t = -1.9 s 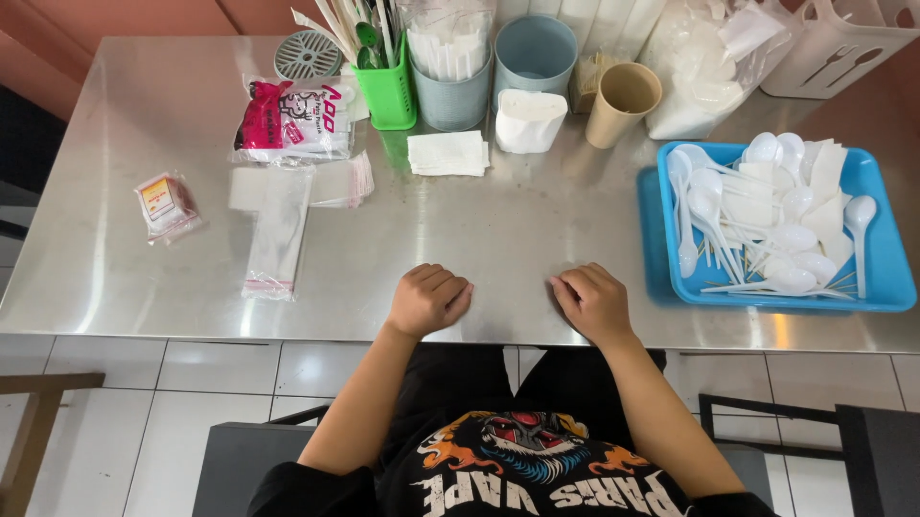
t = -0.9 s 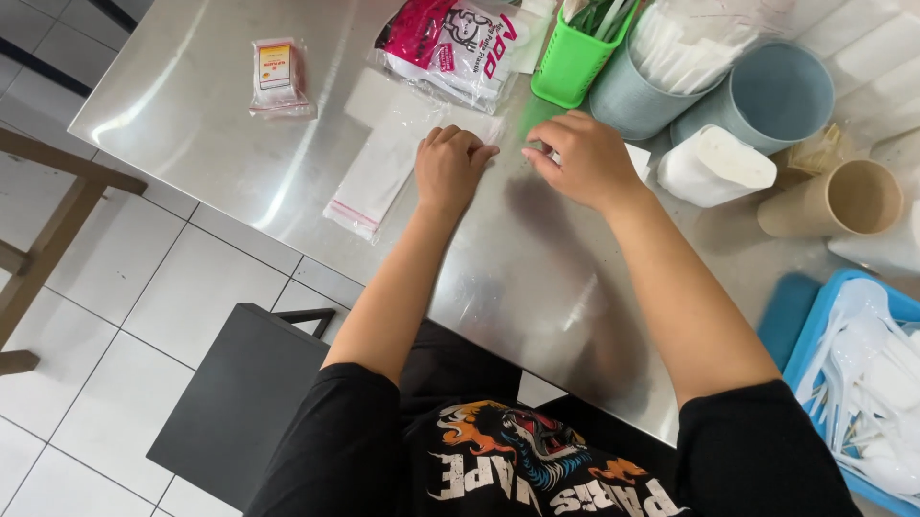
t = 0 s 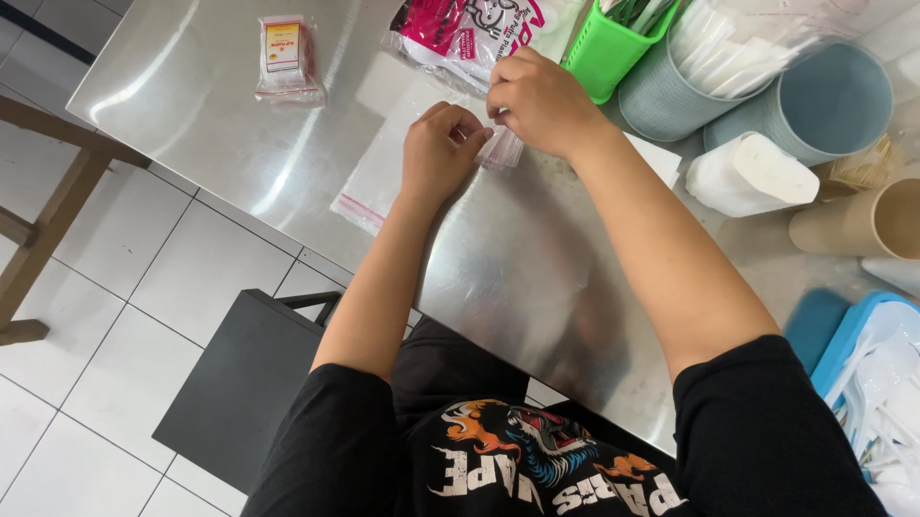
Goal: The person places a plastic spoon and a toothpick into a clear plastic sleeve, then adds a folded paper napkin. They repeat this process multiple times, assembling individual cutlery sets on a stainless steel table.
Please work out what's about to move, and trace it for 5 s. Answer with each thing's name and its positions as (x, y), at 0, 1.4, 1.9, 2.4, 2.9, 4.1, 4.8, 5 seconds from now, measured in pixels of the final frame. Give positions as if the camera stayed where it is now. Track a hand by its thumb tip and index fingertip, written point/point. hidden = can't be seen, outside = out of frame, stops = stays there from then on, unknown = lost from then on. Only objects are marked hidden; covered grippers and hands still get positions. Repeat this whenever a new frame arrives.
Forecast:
clear plastic sleeve: (467, 122) (515, 131) (635, 293) stops
left hand: (487, 135)/(477, 138) (479, 154)/(464, 111) (626, 345)/(649, 300) (609, 374)/(650, 312) (618, 380)/(652, 301) (647, 388)/(687, 316) (653, 393)/(696, 320) (653, 392)/(694, 320)
right hand: (501, 112)/(497, 118) (574, 154)/(567, 146) (642, 367)/(641, 366) (624, 384)/(655, 327) (636, 378)/(675, 328) outside outside outside

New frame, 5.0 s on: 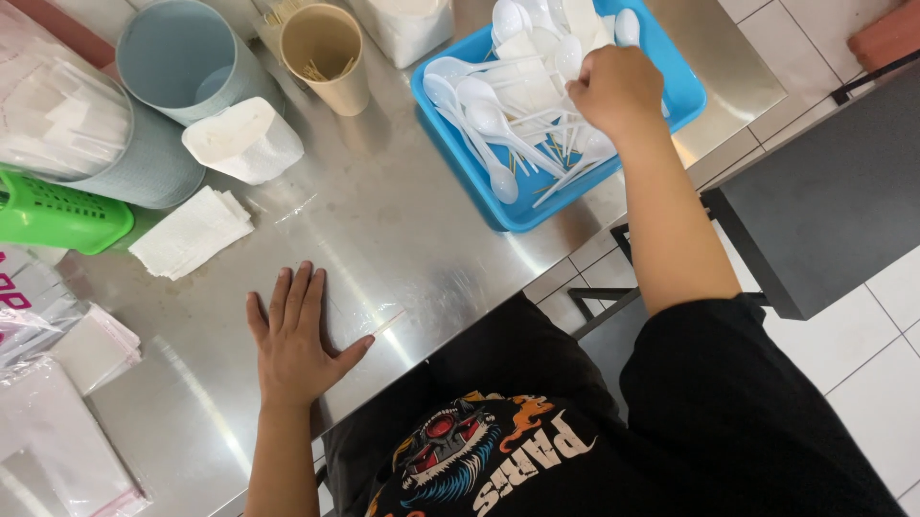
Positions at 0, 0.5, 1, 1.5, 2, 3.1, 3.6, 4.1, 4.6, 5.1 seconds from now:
clear plastic sleeve: (342, 263) (342, 263) (342, 263) (342, 263) (342, 263) (362, 291) (352, 299) (302, 207) (272, 223) (273, 220)
white plastic spoon: (563, 111) (560, 103) (555, 91) (405, 328) (406, 350) (379, 326) (356, 292) (256, 254) (243, 294) (243, 278)
left hand: (373, 336)/(318, 273) (371, 342)/(315, 277) (366, 349)/(310, 285) (364, 353)/(307, 281) (367, 353)/(300, 289) (325, 321)/(358, 272) (338, 341)/(327, 318) (243, 284)/(280, 254) (200, 292)/(239, 253) (271, 323)/(314, 307)
right hand: (575, 83)/(584, 92) (535, 107)/(543, 126) (559, 118)/(569, 98) (436, 345)/(429, 343) (420, 370)/(425, 372) (404, 330)/(409, 337) (384, 281)/(376, 268) (226, 163)/(245, 187) (193, 210)/(194, 230) (191, 190)/(168, 188)

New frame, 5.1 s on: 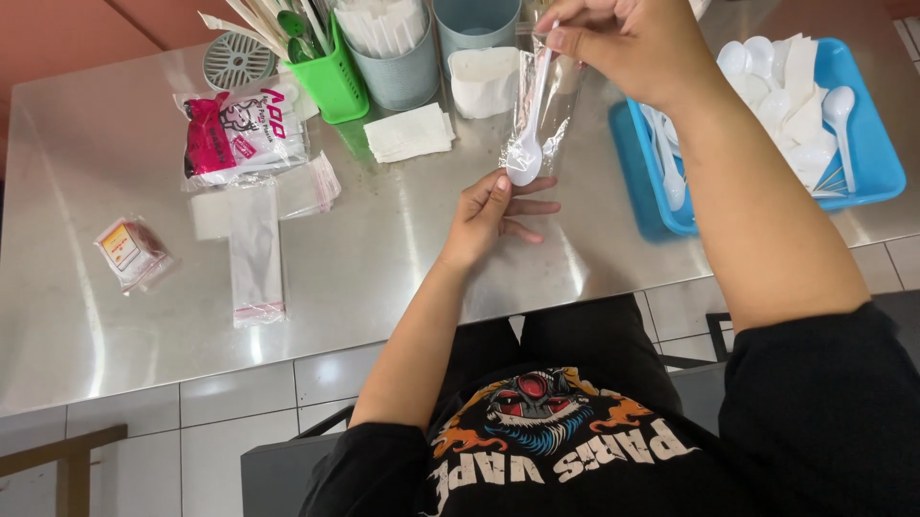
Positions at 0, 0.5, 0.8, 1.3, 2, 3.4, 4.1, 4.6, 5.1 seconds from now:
clear plastic sleeve: (538, 108) (527, 121) (527, 123) (525, 131) (496, 198) (488, 199) stops
white plastic spoon: (533, 121) (527, 125) (527, 129) (525, 146) (491, 208) (474, 199) stops
left hand: (507, 179)/(530, 188) (504, 167)/(534, 159) (504, 166)/(536, 159) (502, 171)/(528, 150) (465, 236)/(451, 211) (415, 182)/(400, 171) (377, 132)/(364, 108) (381, 137)/(374, 117) (381, 135)/(369, 121)
right hand: (552, 36)/(540, 30) (527, 72)/(541, 57) (530, 66)/(541, 60) (527, 68)/(528, 65) (520, 153)/(520, 146) (552, 178)/(570, 177) (445, 118)/(446, 106) (440, 107)/(439, 99) (440, 103)/(441, 104)

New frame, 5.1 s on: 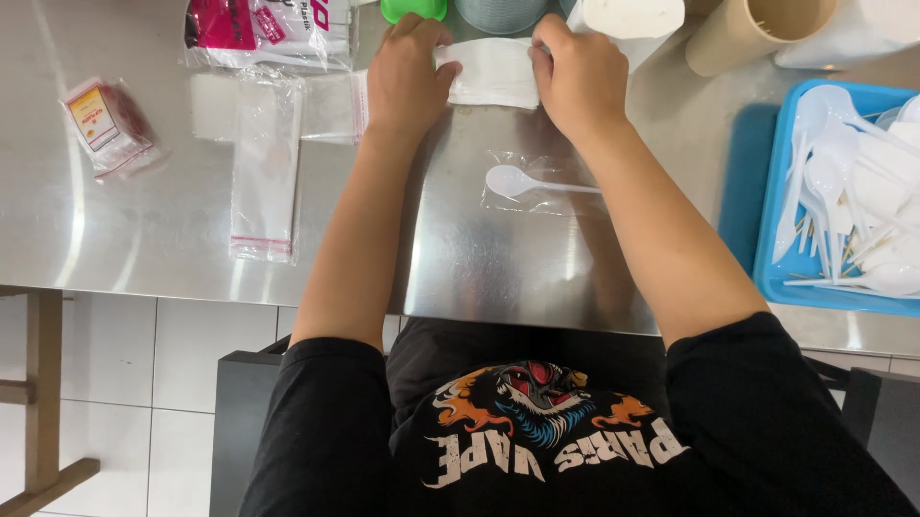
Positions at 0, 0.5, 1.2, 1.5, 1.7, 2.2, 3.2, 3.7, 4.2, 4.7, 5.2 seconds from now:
clear plastic sleeve: (546, 185) (546, 185) (546, 185) (546, 185) (561, 177) (546, 183) (616, 113) (658, 118) (700, 102) (701, 100) (646, 100)
white plastic spoon: (535, 184) (535, 184) (535, 184) (535, 184) (544, 180) (536, 197) (597, 150) (642, 154) (670, 150) (669, 153) (632, 122)
folded white paper napkin: (490, 72) (539, 92) (708, 159) (711, 174) (707, 186) (704, 188) outside outside outside outside (814, 100)
left hand: (452, 69)/(443, 47) (508, 84)/(508, 79) (657, 148)/(666, 142) (538, 213)/(556, 172) (513, 200)/(539, 166) (514, 220)/(510, 205) (581, 232)/(583, 195) (611, 241)/(625, 202) (630, 243)/(650, 195) (637, 249)/(663, 195) (571, 187)/(586, 197)
right hand: (544, 51)/(545, 55) (609, 80)/(615, 85) (736, 163)/(741, 147) (728, 188)/(731, 175) (717, 201)/(728, 193) (718, 200)/(728, 192) outside outside outside outside (872, 114)/(868, 82)

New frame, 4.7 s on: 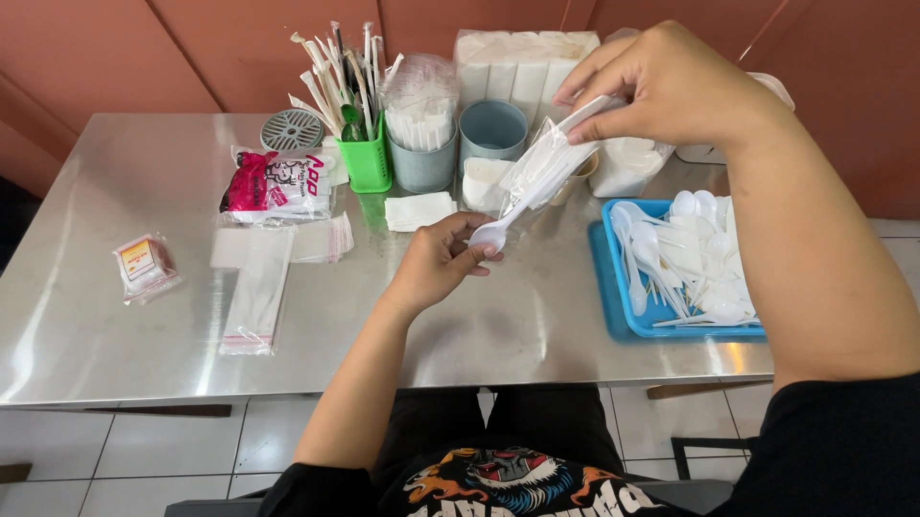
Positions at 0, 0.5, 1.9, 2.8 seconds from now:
clear plastic sleeve: (523, 194) (500, 202) (480, 197) (479, 178)
white plastic spoon: (510, 217) (491, 209) (471, 204) (465, 194)
folded white paper napkin: (561, 148) (552, 175) (516, 173) (487, 163)
left hand: (490, 249)/(497, 222) (454, 230)/(468, 241) (429, 224)/(450, 244) (427, 225)/(450, 247)
right hand: (573, 142)/(562, 121) (570, 173)/(569, 165) (561, 166)/(558, 153) (549, 122)/(565, 72)

